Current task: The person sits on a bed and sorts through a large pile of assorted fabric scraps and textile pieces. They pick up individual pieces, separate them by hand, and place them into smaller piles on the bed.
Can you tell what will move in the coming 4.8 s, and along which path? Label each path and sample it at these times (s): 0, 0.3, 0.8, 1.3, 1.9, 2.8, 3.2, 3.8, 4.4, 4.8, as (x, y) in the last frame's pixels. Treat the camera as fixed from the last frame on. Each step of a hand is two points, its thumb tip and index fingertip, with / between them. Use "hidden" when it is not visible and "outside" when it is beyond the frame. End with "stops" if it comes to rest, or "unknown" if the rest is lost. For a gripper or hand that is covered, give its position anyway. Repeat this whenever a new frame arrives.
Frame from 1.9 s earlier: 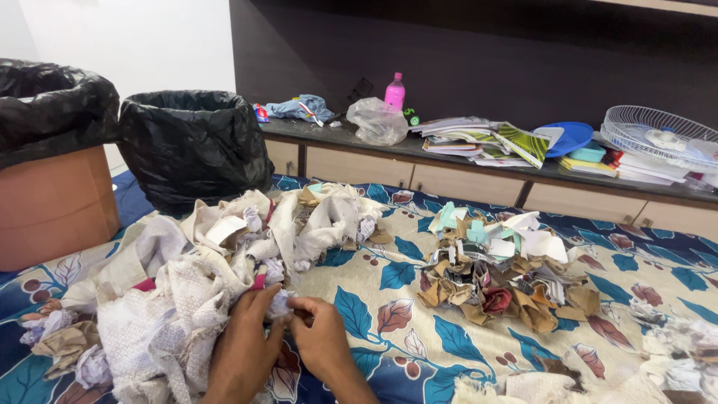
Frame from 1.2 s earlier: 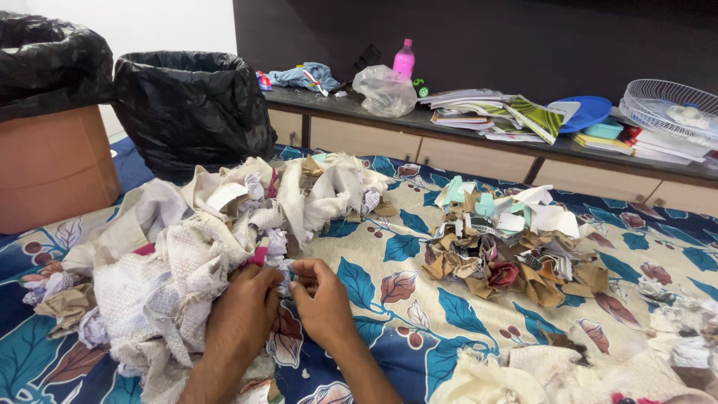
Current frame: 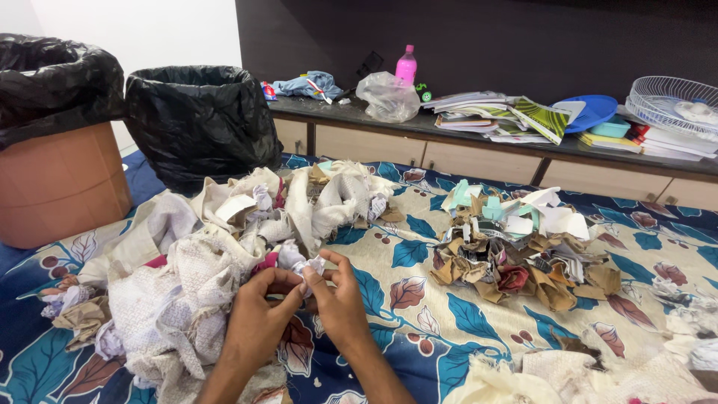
crumpled white paper ball: (310, 272) (320, 279) (314, 284) (300, 278) (360, 294) (623, 315) outside outside outside outside
pile of crumpled white paper balls: (696, 325) (696, 325) (696, 325) (696, 325) (696, 325) (696, 325) (696, 325) (696, 325) (696, 325) outside
left hand: (304, 287)/(301, 284) (304, 287)/(296, 273) (325, 310)/(314, 262) (297, 287)/(299, 277) (342, 296)/(349, 284) (611, 311)/(595, 295) outside/(706, 300) outside outside outside
right hand: (308, 270)/(320, 253) (331, 269)/(331, 257) (329, 272)/(316, 270) (301, 264)/(302, 265) (374, 309)/(371, 283) (649, 323)/(625, 296) outside outside outside outside

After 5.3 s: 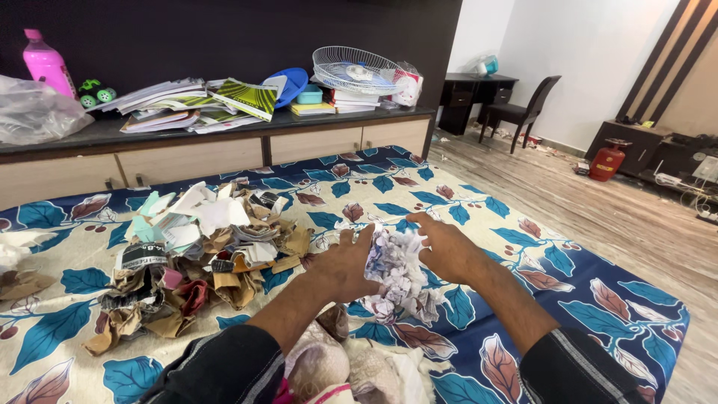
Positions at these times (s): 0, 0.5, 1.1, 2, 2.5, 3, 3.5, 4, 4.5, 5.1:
crumpled white paper ball: hidden hidden (462, 244) (408, 236) (405, 240) (399, 240) (399, 241) hidden hidden hidden
pile of crumpled white paper balls: (397, 276) (394, 272) (395, 273) (390, 272) (390, 272) (387, 271) (387, 270) (386, 271) (387, 261) (375, 270)
left hand: (380, 293)/(366, 223) (382, 293)/(363, 223) (398, 267)/(363, 222) (389, 275)/(352, 222) (383, 276)/(345, 222) (378, 275)/(340, 225) (371, 294)/(339, 223) (369, 316)/(350, 228) (370, 304)/(350, 221) (347, 302)/(324, 217)
right hand: (426, 253)/(411, 217) (455, 233)/(441, 219) (461, 260)/(461, 234) (419, 247)/(408, 229) (424, 257)/(409, 230) (415, 245)/(403, 231) (425, 247)/(407, 229) (416, 317)/(416, 248) (401, 303)/(410, 239) (409, 300)/(422, 231)

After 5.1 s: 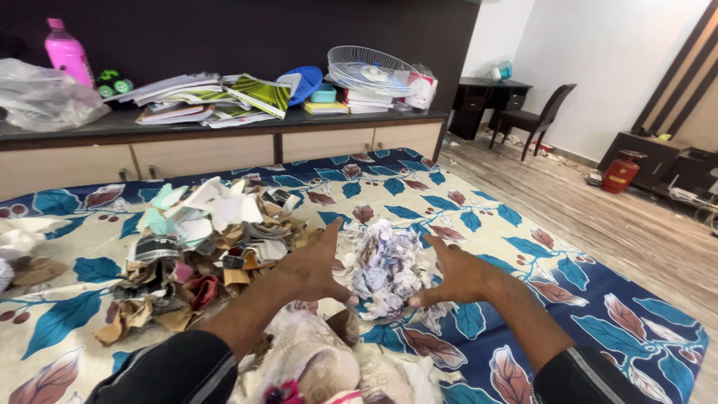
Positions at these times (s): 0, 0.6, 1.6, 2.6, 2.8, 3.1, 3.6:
left hand: (352, 304)/(333, 218) (222, 264)/(201, 223) outside outside outside outside outside
right hand: (415, 306)/(430, 236) (266, 293)/(277, 195) outside outside outside outside outside

